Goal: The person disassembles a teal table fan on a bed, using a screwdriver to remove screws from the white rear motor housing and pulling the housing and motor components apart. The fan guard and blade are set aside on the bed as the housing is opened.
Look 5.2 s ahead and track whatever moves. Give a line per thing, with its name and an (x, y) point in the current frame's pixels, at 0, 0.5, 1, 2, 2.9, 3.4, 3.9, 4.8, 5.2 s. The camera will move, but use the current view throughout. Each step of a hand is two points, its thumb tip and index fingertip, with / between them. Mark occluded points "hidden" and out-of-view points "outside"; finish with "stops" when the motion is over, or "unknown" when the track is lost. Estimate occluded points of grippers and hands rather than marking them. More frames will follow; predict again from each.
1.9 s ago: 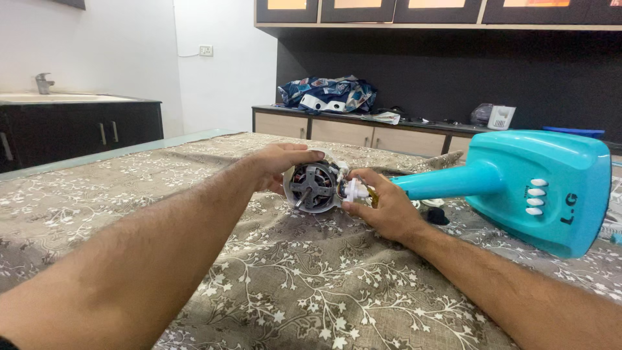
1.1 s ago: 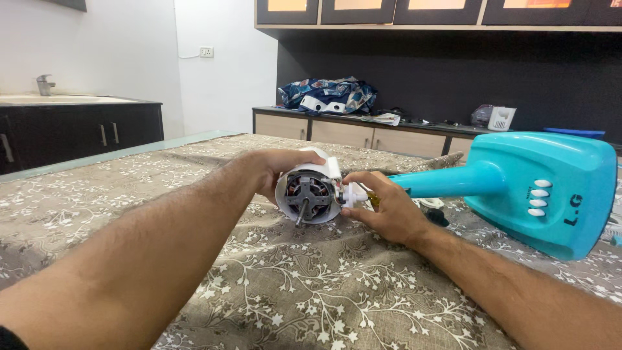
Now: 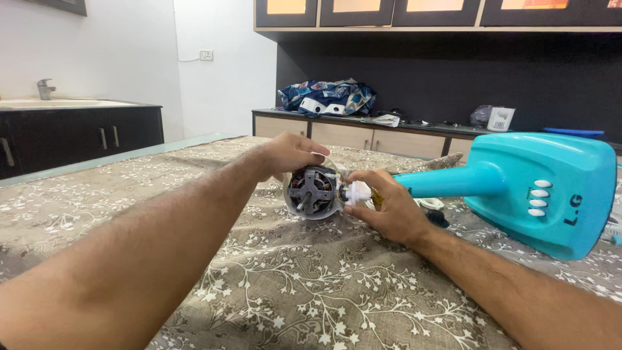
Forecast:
fan motor in white housing: (313, 191) (313, 188) (310, 193) (309, 190) (306, 181) (302, 179) (301, 181) (306, 178) (314, 182)
teal fan base and stand: (526, 192) (526, 192) (526, 192) (526, 192) (517, 191) stops
yellow-handled screwdriver: (376, 197) (377, 195) (377, 197) (370, 202) (409, 184) (386, 194) (380, 191) (375, 198) (387, 193)
left hand: (322, 160)/(325, 154) (328, 160)/(317, 150) (318, 170)/(311, 152) (305, 169)/(297, 156) (350, 227)/(344, 197) (349, 211)/(333, 190) (341, 209)/(329, 191) (344, 224)/(332, 191) (325, 221)/(327, 170)
right hand: (347, 213)/(348, 181) (346, 207)/(349, 179) (347, 213)/(348, 185) (344, 219)/(357, 174) (389, 175)/(382, 172) (370, 205)/(375, 200) (360, 205)/(375, 203) (358, 213)/(359, 189) (364, 201)/(364, 191)

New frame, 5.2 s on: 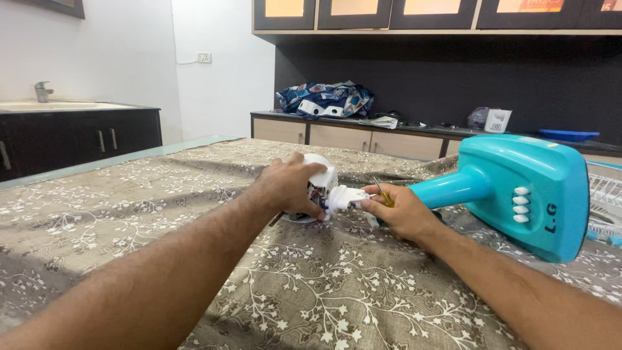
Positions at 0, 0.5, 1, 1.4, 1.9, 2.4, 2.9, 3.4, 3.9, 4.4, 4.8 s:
teal fan base and stand: (509, 193) (509, 193) (507, 189) (491, 191) stops
yellow-handled screwdriver: (385, 195) (378, 198) (375, 186) (380, 154) (364, 176) (366, 172) (357, 171) (360, 180) (365, 181) (345, 193) (363, 192)
left hand: (324, 224)/(325, 172) (337, 225)/(331, 177) (336, 201)/(335, 191) (335, 183)/(337, 164) (335, 184)/(338, 169) (337, 185)/(338, 172) (345, 187)/(342, 177) (352, 194)/(349, 185) (353, 197)/(351, 191) (349, 202)/(350, 195) (346, 205)/(349, 200)
right hand: (362, 203)/(362, 193) (360, 210)/(359, 205) (353, 195)/(356, 178) (377, 158)/(365, 148) (357, 183)/(356, 176) (350, 182)/(363, 176) (344, 184)/(349, 174) (347, 191)/(358, 185) (348, 198)/(365, 191) (348, 196)/(369, 194) (351, 202)/(358, 195)

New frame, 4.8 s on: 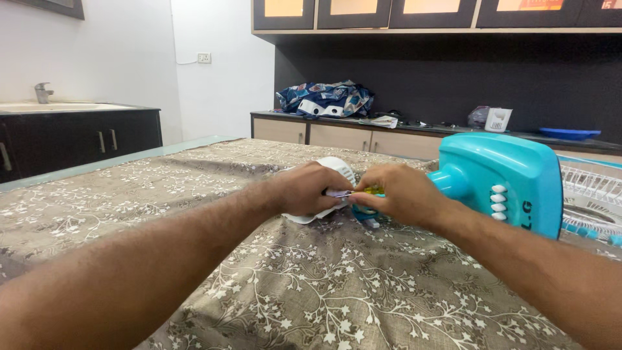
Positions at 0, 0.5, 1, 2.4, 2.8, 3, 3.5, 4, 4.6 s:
yellow-handled screwdriver: (364, 192) (366, 194) (371, 196) (377, 192) (384, 185) (384, 187) (380, 182) (380, 185) (390, 176)
left hand: (347, 204)/(350, 200) (344, 198)/(347, 197) (347, 204)/(348, 205) (360, 200)/(357, 180) (354, 194)/(351, 182) (348, 196)/(346, 187) (347, 188)/(342, 187) (343, 187)/(341, 184) (351, 191)/(345, 184)
right hand: (352, 202)/(359, 195) (354, 201)/(363, 197) (355, 200)/(364, 198) (366, 199)/(366, 170) (373, 195)/(379, 177) (367, 192)/(370, 169) (361, 191)/(359, 178) (361, 194)/(362, 184) (375, 176)/(373, 178)

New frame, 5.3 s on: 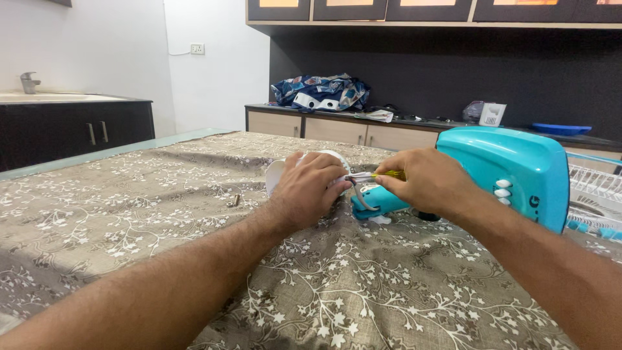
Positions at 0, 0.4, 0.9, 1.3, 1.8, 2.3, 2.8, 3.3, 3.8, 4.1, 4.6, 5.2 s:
fan motor in white housing: (305, 180) (304, 179) (303, 178) (302, 179) (302, 178) (303, 177) (302, 178) (301, 177) (299, 177) (301, 177) (296, 177) (283, 177)
yellow-handled screwdriver: (383, 175) (376, 180) (365, 186) (368, 186) (372, 190) (373, 189) (370, 186) (362, 187) (365, 183) (364, 185) (358, 193) (354, 183)
left hand: (350, 186)/(342, 180) (350, 182)/(345, 177) (351, 177)/(346, 173) (349, 175)/(346, 174) (352, 179)/(346, 176) (353, 187)/(348, 177) (353, 189)/(347, 178) (352, 183)/(348, 180) (352, 188)/(346, 179) (354, 186)/(350, 176) (346, 192)/(344, 185) (322, 200)/(335, 176)
right hand: (378, 183)/(380, 178) (373, 183)/(379, 188) (368, 193)/(373, 199) (366, 193)/(372, 200) (373, 196)/(374, 201) (373, 194)/(374, 204) (372, 193)/(373, 206) (364, 192)/(369, 200) (371, 191)/(376, 195) (367, 192)/(372, 200) (361, 197)/(370, 206) (359, 188)/(366, 189)

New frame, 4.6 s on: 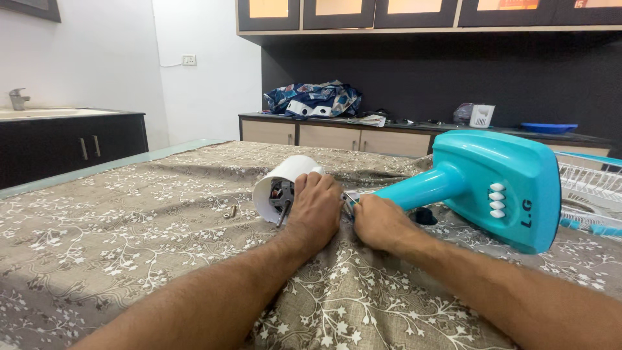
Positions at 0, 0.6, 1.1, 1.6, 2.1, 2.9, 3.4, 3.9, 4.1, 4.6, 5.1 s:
fan motor in white housing: (289, 189) (276, 189) (272, 187) (273, 188) (272, 186) (274, 188) (278, 187) (276, 187) (276, 187) (263, 184) (270, 186)
teal fan base and stand: (486, 187) (486, 187) (486, 187) (486, 187) (486, 187) (486, 187) (486, 187) (486, 187) (486, 187) (469, 186) (459, 188)
yellow-handled screwdriver: (351, 201) (347, 192) (334, 196) (334, 201) (331, 197) (336, 193) (352, 191) (352, 199) (349, 197) (374, 182) (378, 200)
left hand: (338, 201)/(337, 194) (316, 210)/(327, 185) (316, 199)/(303, 200) (315, 204)/(309, 201) (313, 198)/(310, 191) (314, 213)/(317, 203) (322, 218)/(318, 203) (320, 222)/(315, 201) (322, 214)/(315, 200) (314, 183)/(303, 176) (311, 207)/(311, 191)
right hand: (354, 206)/(363, 214) (351, 196)/(359, 197) (337, 199)/(344, 214) (337, 206)/(345, 213) (334, 203)/(341, 208) (340, 200)/(350, 214) (357, 199)/(363, 213) (355, 208)/(360, 219) (352, 207)/(356, 217) (367, 190)/(371, 193) (368, 208)/(381, 213)

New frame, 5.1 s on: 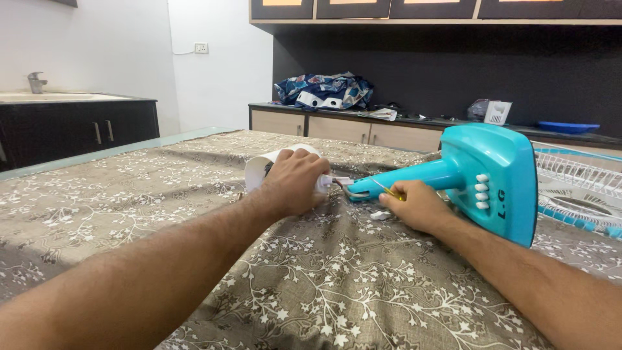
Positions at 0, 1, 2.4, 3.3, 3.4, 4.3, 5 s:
fan motor in white housing: (283, 173) (288, 173) (293, 173) (297, 176) (298, 177) stops
yellow-handled screwdriver: (391, 192) (353, 187) (366, 168) (342, 181) (345, 180) (345, 181) (353, 166)
left hand: (323, 196)/(323, 180) (317, 201)/(329, 177) (320, 204)/(317, 185) (319, 196)/(321, 185) (316, 195)/(324, 179) (306, 190)/(322, 177) (318, 200)/(313, 169)
right hand: (381, 198)/(393, 205) (341, 197)/(341, 183) (348, 175)/(344, 184) (319, 199)/(330, 182) (327, 194)/(333, 190) (331, 184)/(333, 185) (332, 177)/(340, 174)

